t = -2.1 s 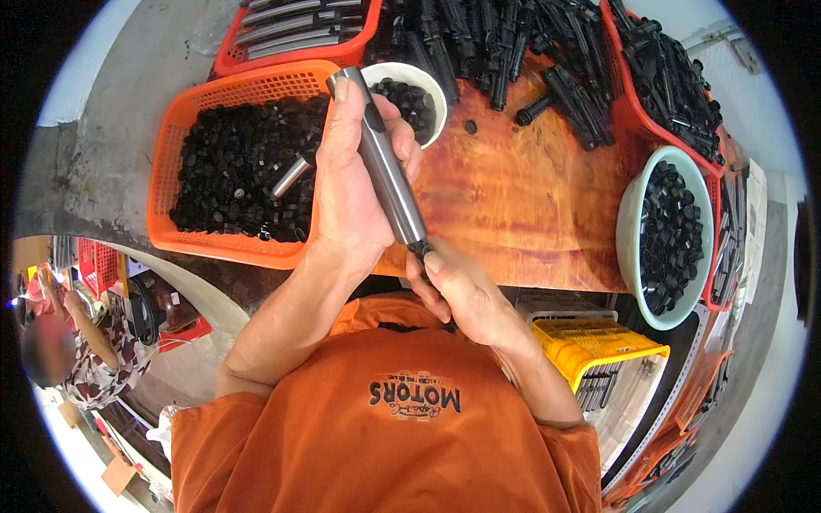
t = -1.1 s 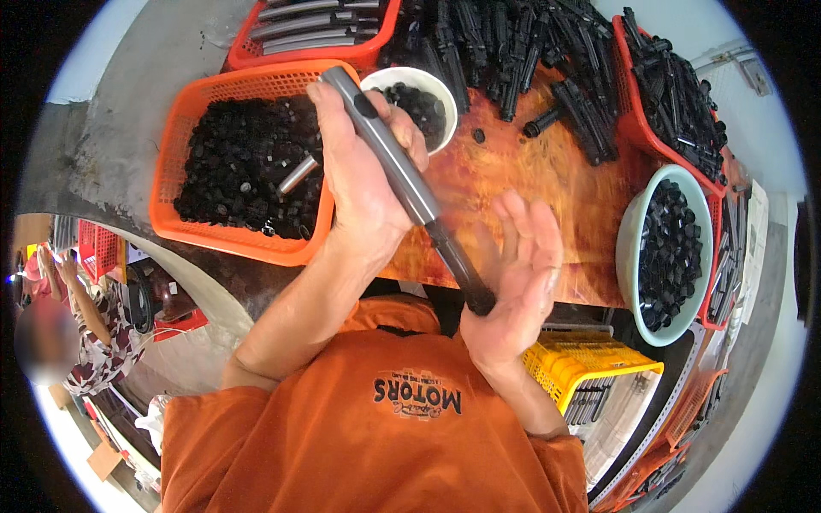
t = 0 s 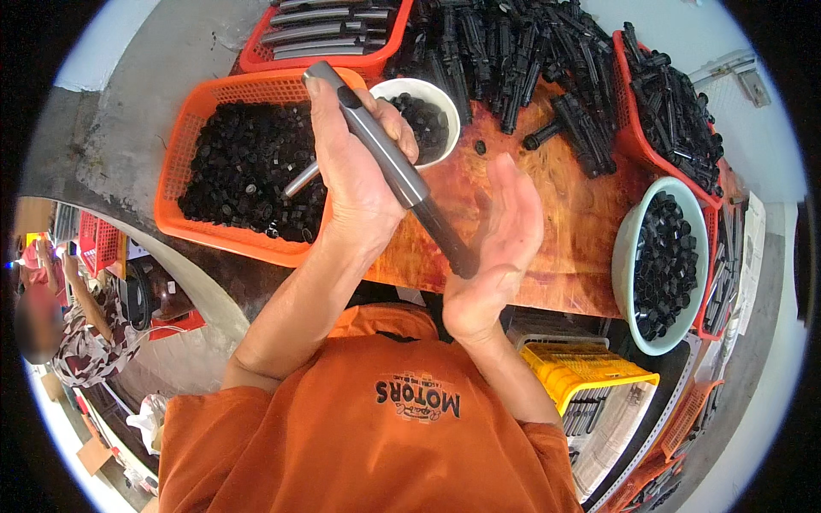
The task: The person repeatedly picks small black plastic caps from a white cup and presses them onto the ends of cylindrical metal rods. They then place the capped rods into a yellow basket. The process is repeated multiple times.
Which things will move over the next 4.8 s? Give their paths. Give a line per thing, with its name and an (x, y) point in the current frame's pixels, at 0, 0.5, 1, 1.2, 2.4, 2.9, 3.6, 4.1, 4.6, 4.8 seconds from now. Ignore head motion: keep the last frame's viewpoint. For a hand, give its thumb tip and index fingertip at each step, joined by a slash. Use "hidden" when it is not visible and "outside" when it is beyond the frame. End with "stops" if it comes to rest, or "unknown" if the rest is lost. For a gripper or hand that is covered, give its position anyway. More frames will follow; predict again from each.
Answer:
silver metal tube: (373, 135) (383, 157) (376, 166) (377, 152) (395, 185) (397, 201) (401, 198) (399, 196) (387, 196) (385, 192)
long black plastic insert: (443, 233) (436, 258) (429, 257) (444, 253) (442, 276) (438, 289) (438, 288) (444, 281) (439, 272) (435, 268)
left hand: (310, 82)/(371, 111) (314, 107)/(383, 131) (318, 113)/(376, 144) (328, 96)/(371, 124) (302, 102)/(384, 131) (319, 109)/(390, 149) (328, 110)/(396, 147) (324, 112)/(387, 151) (317, 116)/(375, 156) (315, 114)/(376, 156)
right hand: (503, 275)/(530, 167) (417, 268)/(433, 254) (406, 276)/(426, 264) (522, 294)/(529, 207) (478, 290)/(491, 257) outside/(528, 512) (586, 491)/(645, 446) (419, 288)/(445, 269) (429, 279)/(444, 275) (428, 274)/(440, 272)

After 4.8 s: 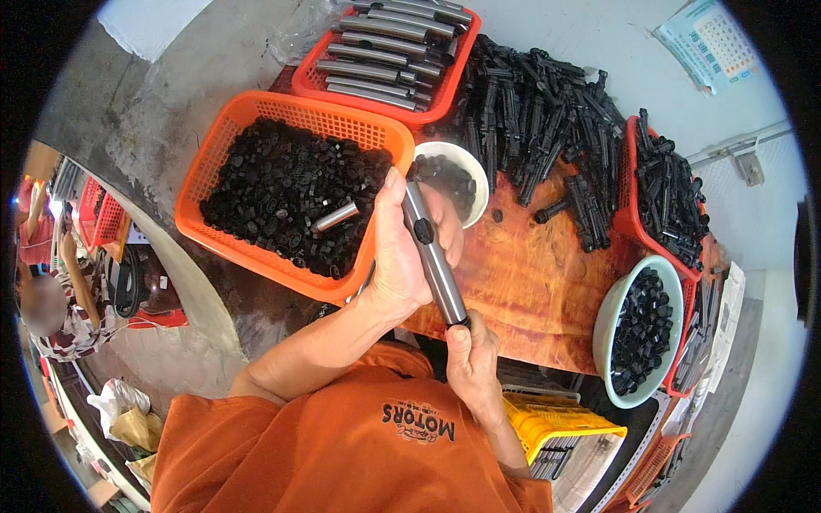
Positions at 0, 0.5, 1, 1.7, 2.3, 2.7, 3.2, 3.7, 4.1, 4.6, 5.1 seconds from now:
silver metal tube: (432, 254) (435, 248) (438, 258) (447, 268) (425, 225) (440, 238) (453, 227) (462, 228) (467, 230) (457, 225) (457, 227)
long black plastic insert: (459, 323) (461, 315) (465, 322) (468, 343) (459, 302) (472, 306) (492, 293) (487, 295) (490, 297) (482, 295) (479, 296)
left hand: (384, 169)/(429, 220) (380, 168)/(428, 211) (385, 179)/(436, 228) (399, 183)/(448, 234) (364, 140)/(421, 174) (399, 152)/(431, 181) (450, 168)/(453, 176) (465, 178)/(461, 178) (473, 180)/(468, 181) (454, 162)/(450, 172) (461, 176)/(455, 183)
right hand: (449, 326)/(452, 325) (452, 315)/(460, 309) (469, 312)/(453, 312) (485, 397)/(532, 298) (444, 345)/(501, 290) (452, 312)/(467, 303) (501, 293)/(476, 303) (510, 287)/(476, 312) (514, 286)/(479, 318) (509, 279)/(476, 320) (508, 281)/(473, 321)

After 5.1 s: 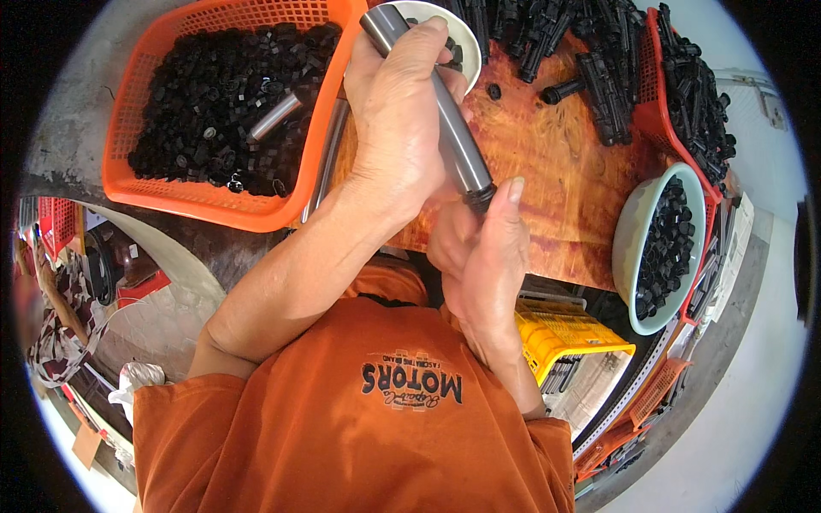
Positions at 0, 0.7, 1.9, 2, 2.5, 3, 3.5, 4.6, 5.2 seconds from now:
silver metal tube: (439, 100) (435, 103) (427, 117) (431, 122) (457, 159) (443, 141) (429, 149) (432, 150) (416, 148)
long black plastic insert: (481, 200) (472, 196) (475, 209) (478, 214) (492, 264) (470, 243) (450, 250) (475, 249) (463, 246)
left hand: (438, 25)/(429, 39) (437, 27)/(424, 44) (422, 39)/(415, 60) (424, 43)/(417, 64) (454, 67)/(451, 85) (406, 37)/(449, 79) (367, 44)/(461, 86) (337, 47)/(430, 101) (313, 45)/(412, 102)
right hand: (522, 177)/(473, 235) (497, 188)/(459, 231) (543, 197)/(475, 205) (562, 205)/(490, 192) (601, 298)/(601, 163) (435, 246)/(462, 236) (414, 251)/(450, 234) (475, 251)/(456, 231) (457, 245)/(434, 247)

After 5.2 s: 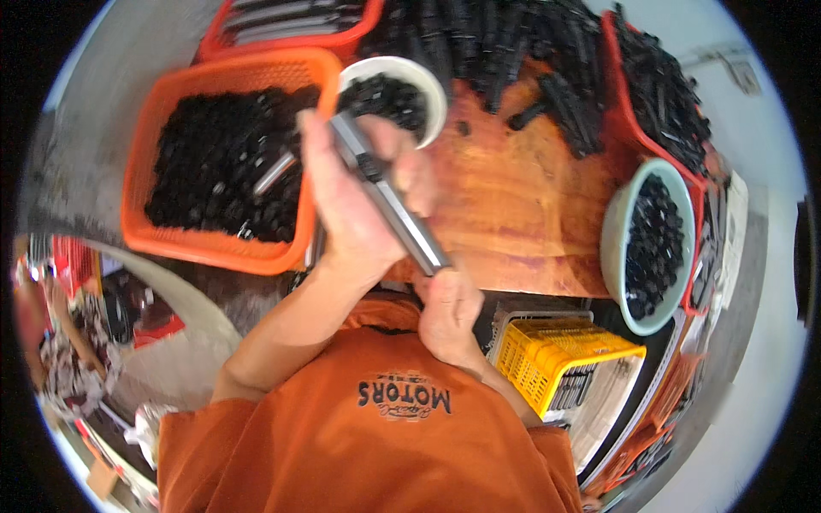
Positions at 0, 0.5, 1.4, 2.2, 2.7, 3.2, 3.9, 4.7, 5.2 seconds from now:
silver metal tube: (389, 195) (368, 184) (353, 181) (354, 181) (352, 183) (352, 185) (388, 191) (374, 186) (367, 185)
long black plastic insert: (440, 272) (401, 252) (383, 256) (383, 253) (385, 254) (383, 258) (429, 270) (420, 266) (408, 264)
left hand: (297, 118)/(380, 158) (320, 94)/(377, 139) (314, 89)/(367, 130) (312, 98)/(360, 132) (305, 100)/(354, 133) (306, 108)/(353, 139) (319, 106)/(383, 142) (299, 102)/(372, 136) (308, 101)/(367, 134)
right hand: (438, 272)/(423, 277) (446, 269)/(450, 238) (441, 289)/(460, 231) (391, 278)/(425, 240) (398, 270)/(413, 246) (403, 260)/(409, 246) (406, 281)/(434, 256) (400, 276)/(426, 258) (405, 295)/(428, 256)

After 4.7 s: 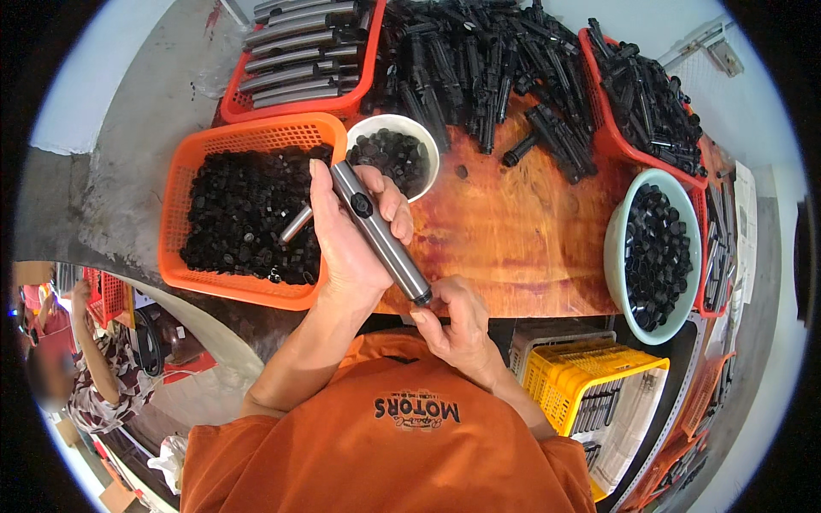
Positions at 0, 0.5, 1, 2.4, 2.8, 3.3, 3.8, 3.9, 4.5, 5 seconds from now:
silver metal tube: (378, 232) (374, 231) (389, 239) (381, 209) (385, 243) (384, 229) (409, 228) (414, 230) (419, 233) (392, 249)
long black plastic insert: (422, 298) (414, 297) hidden hidden (406, 327) (415, 303) (458, 289) (467, 286) (480, 283) (432, 311)
left hand: (311, 164)/(373, 190) (319, 162)/(370, 188) (343, 172)/(390, 195) (362, 179)/(386, 192) (337, 176)/(407, 178) (342, 163)/(382, 180) (352, 176)/(379, 186) (352, 178)/(383, 185) (346, 181)/(399, 193) (329, 177)/(385, 200)
right hand: (410, 309)/(432, 291) (414, 324)/(433, 290) (392, 364)/(406, 280) (370, 310)/(394, 255) (411, 335)/(452, 280) (405, 324)/(436, 292) (445, 292)/(455, 281) (464, 287)/(451, 276) (460, 287)/(469, 272) (414, 322)/(440, 302)

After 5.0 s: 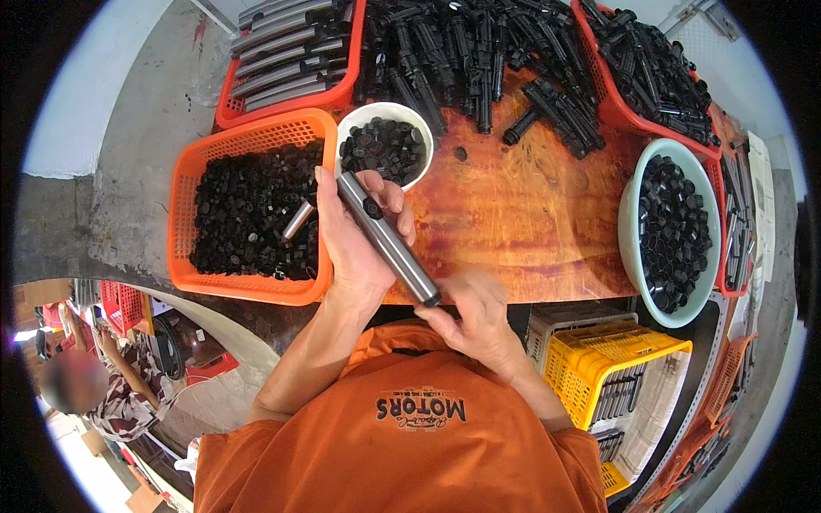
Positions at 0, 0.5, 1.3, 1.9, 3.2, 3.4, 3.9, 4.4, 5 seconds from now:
silver metal tube: (387, 239) (387, 243) (400, 253) (399, 255) (404, 274) (402, 267) (403, 259) (404, 260) (415, 273)
long black plastic insert: (432, 300) (416, 316) (406, 331) (405, 329) (404, 335) (405, 329) (411, 316) (417, 320) (432, 341)
small black plastic cap: (460, 154) (460, 154) (460, 154) (460, 154) hidden hidden hidden hidden (424, 246)
left hand: (318, 171)/(376, 189) (333, 168)/(385, 199) (358, 165)/(408, 205) (369, 169)/(408, 207) (387, 196)/(413, 231) (387, 192)/(413, 226) (375, 181)/(405, 208) (381, 186)/(403, 206) (381, 184)/(412, 222)
right hand: (418, 312)/(442, 289) (405, 339)/(440, 284) (395, 344)/(427, 257) (411, 341)/(435, 258) (462, 171)/(462, 161) (456, 177)/(461, 167) (422, 211)/(427, 200) (424, 235)/(430, 224) (439, 247)/(443, 236)

